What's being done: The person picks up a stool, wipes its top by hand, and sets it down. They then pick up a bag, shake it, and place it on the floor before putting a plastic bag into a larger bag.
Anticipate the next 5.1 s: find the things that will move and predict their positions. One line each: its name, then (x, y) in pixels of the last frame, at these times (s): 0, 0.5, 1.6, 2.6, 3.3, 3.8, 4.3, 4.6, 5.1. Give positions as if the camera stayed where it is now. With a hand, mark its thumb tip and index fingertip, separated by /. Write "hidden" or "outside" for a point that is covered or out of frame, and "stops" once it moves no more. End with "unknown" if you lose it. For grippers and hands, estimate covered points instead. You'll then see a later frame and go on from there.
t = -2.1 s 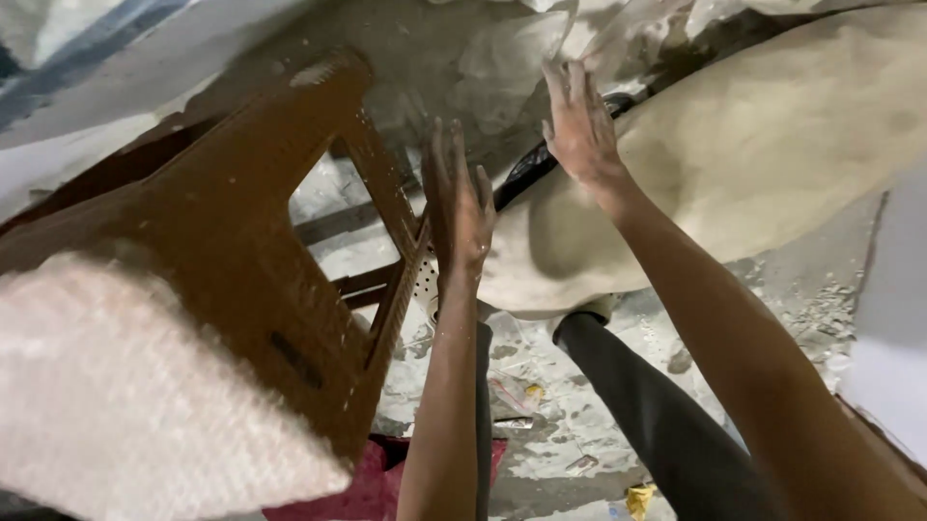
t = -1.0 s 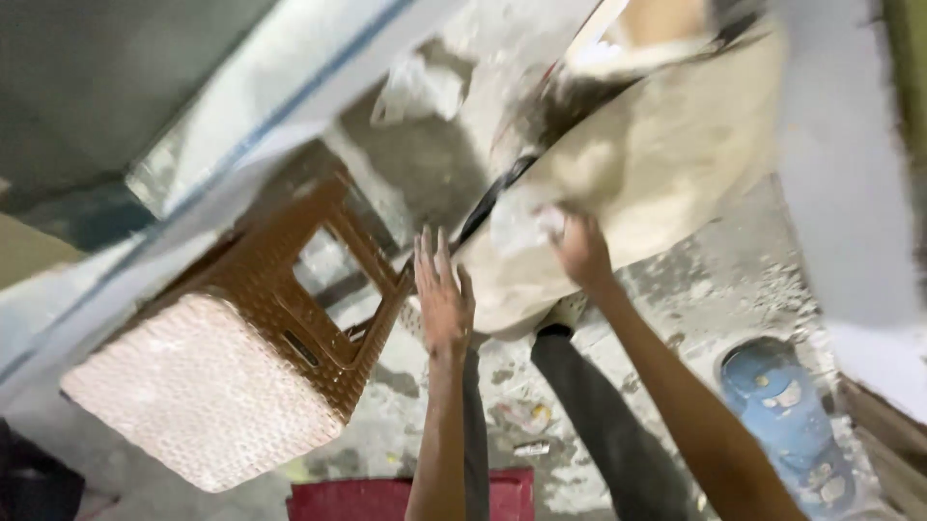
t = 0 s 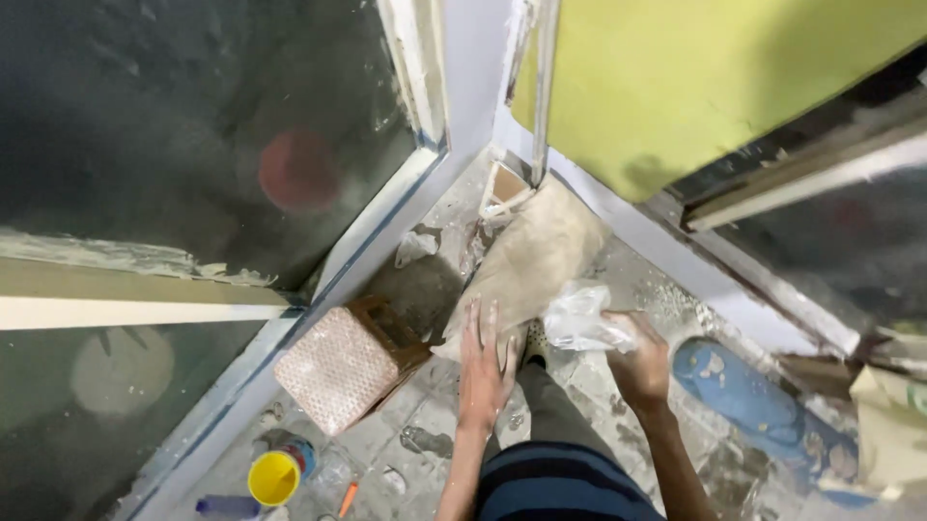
crumpled clear plastic bag: (582, 318) (711, 399) outside outside outside outside outside outside hidden
left hand: (514, 341)/(492, 303) (627, 402)/(621, 352) outside outside outside outside outside outside outside
right hand: (608, 340)/(604, 315) (733, 438)/(748, 413) outside outside outside outside outside outside outside

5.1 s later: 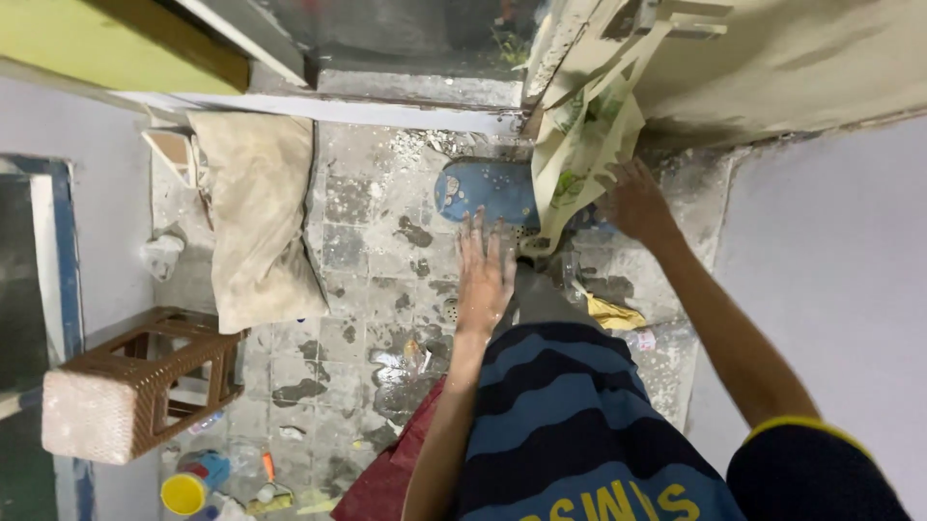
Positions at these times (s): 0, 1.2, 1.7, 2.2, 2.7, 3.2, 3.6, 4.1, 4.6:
left hand: (511, 251)/(499, 216) (216, 448)/(170, 439) (100, 493)/(44, 495) outside outside outside (58, 361)/(27, 362) (123, 332)/(98, 336) (125, 330)/(100, 334)
right hand: (597, 200)/(601, 178) (277, 378)/(275, 367) (115, 436)/(101, 427) (20, 477)/(15, 464) outside outside (43, 319)/(26, 310) (156, 282)/(137, 270) (144, 283)/(124, 272)

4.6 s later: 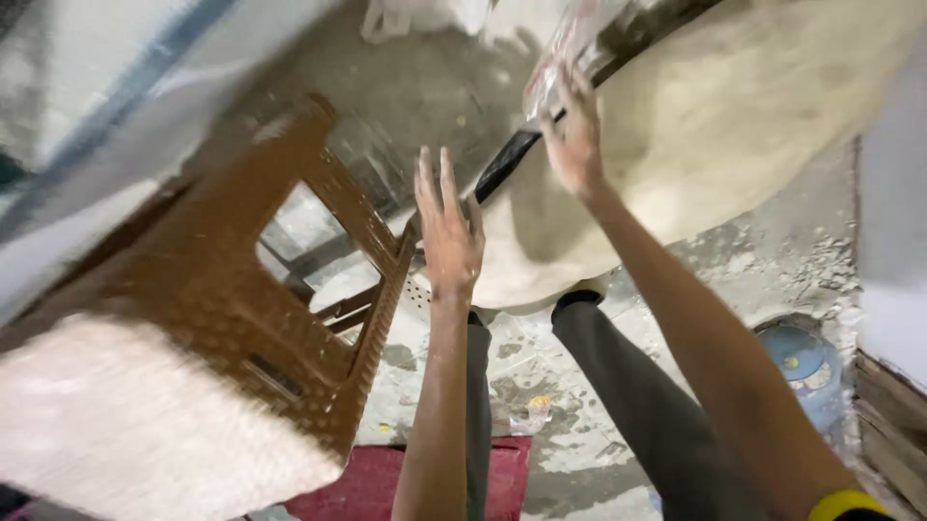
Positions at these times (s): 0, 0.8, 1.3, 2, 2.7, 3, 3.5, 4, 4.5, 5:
clear zip bag with red strip: (562, 61) outside outside outside outside outside outside outside outside outside

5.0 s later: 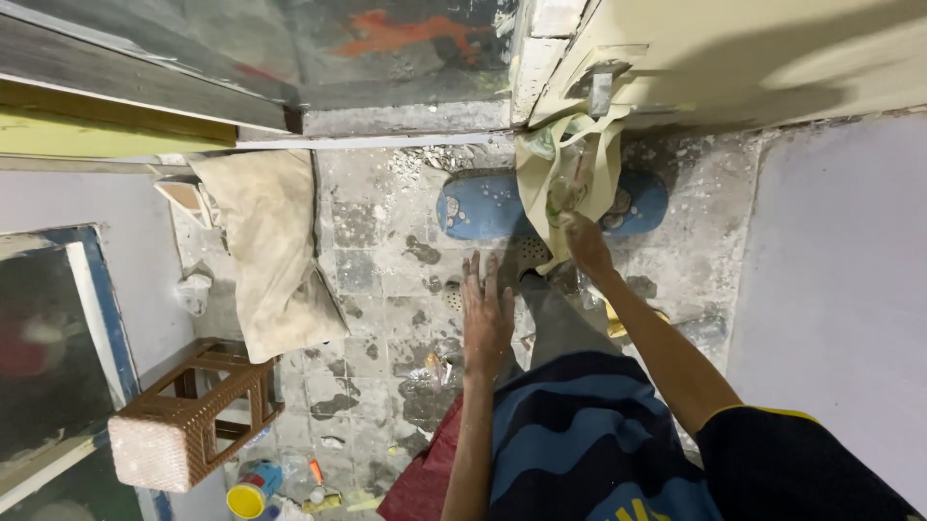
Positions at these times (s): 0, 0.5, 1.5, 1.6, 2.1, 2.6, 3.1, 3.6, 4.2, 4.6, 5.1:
left hand: (510, 289)/(493, 253) (514, 293)/(499, 258) (510, 288)/(497, 252) (509, 284)/(496, 250) (505, 302)/(490, 265) (460, 372)/(431, 338) (376, 476)/(329, 454) outside outside outside outside
right hand: (567, 225)/(562, 217) (580, 219)/(587, 204) (586, 224)/(601, 199) (584, 235)/(593, 208) (577, 283)/(590, 242) (535, 361)/(546, 312) (446, 422)/(436, 371) (349, 492)/(327, 454) outside outside outside

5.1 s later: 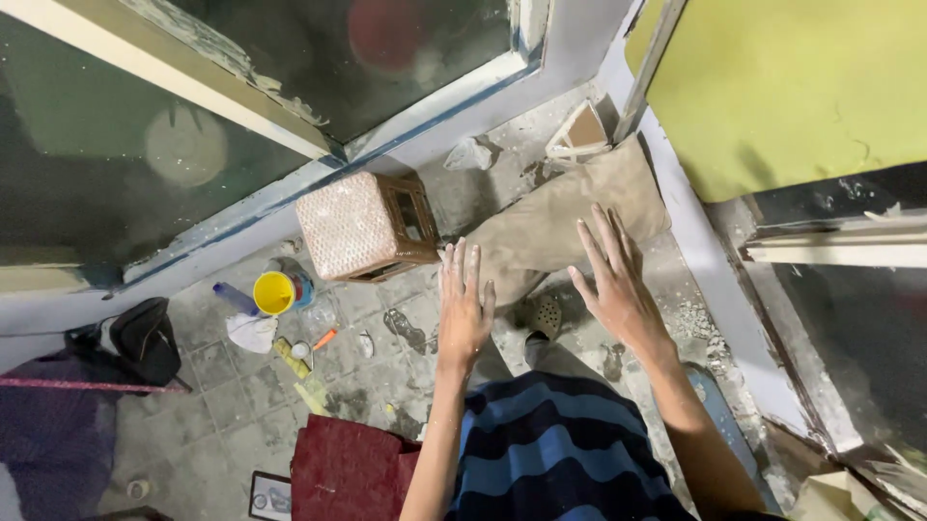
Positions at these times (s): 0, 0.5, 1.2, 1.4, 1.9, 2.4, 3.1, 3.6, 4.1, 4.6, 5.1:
small white plastic bag with handles: (468, 153) (468, 153) (468, 153) (468, 153) (471, 151) (499, 162) (539, 158) (599, 178) (633, 306) (644, 440) outside
left hand: (490, 285)/(474, 247) (448, 185)/(434, 150) (437, 147)/(425, 124) (443, 153)/(431, 132) (451, 168)/(439, 148) (463, 176)/(453, 154) (496, 168)/(488, 124) (530, 181)/(541, 133) (582, 296)/(610, 260) (646, 479)/(687, 468) outside
right hand: (569, 270)/(580, 218) (524, 187)/(532, 141) (477, 138)/(477, 113) (476, 155)/(474, 133) (482, 162)/(481, 148) (496, 175)/(504, 162) (545, 173)/(553, 151) (586, 217)/(604, 203) (612, 357)/(637, 347) outside outside

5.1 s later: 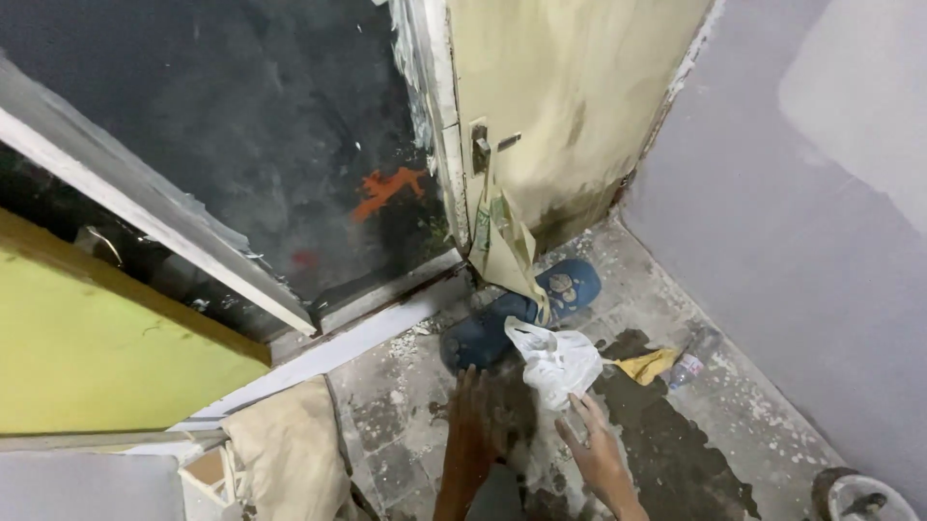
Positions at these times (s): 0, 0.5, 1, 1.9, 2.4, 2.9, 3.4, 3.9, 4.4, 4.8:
small white plastic bag with handles: (556, 362) (555, 278) (566, 191) hidden hidden hidden hidden hidden hidden hidden
left hand: (494, 413)/(482, 373) (498, 306)/(484, 279) (511, 232)/(495, 207) (542, 173)/(521, 157) (546, 188)/(525, 176) (532, 174)/(516, 161) (536, 180)/(520, 164) (534, 212)/(507, 192) (508, 274)/(472, 260) (446, 318)/(407, 303)
right hand: (560, 424)/(573, 396) (562, 336)/(573, 317) (551, 251)/(567, 233) (558, 172)/(563, 180) (544, 185)/(549, 177) (547, 198)/(543, 190) (588, 223)/(582, 218) (580, 234)/(573, 232) (544, 239)/(527, 230) (468, 278)/(454, 277)

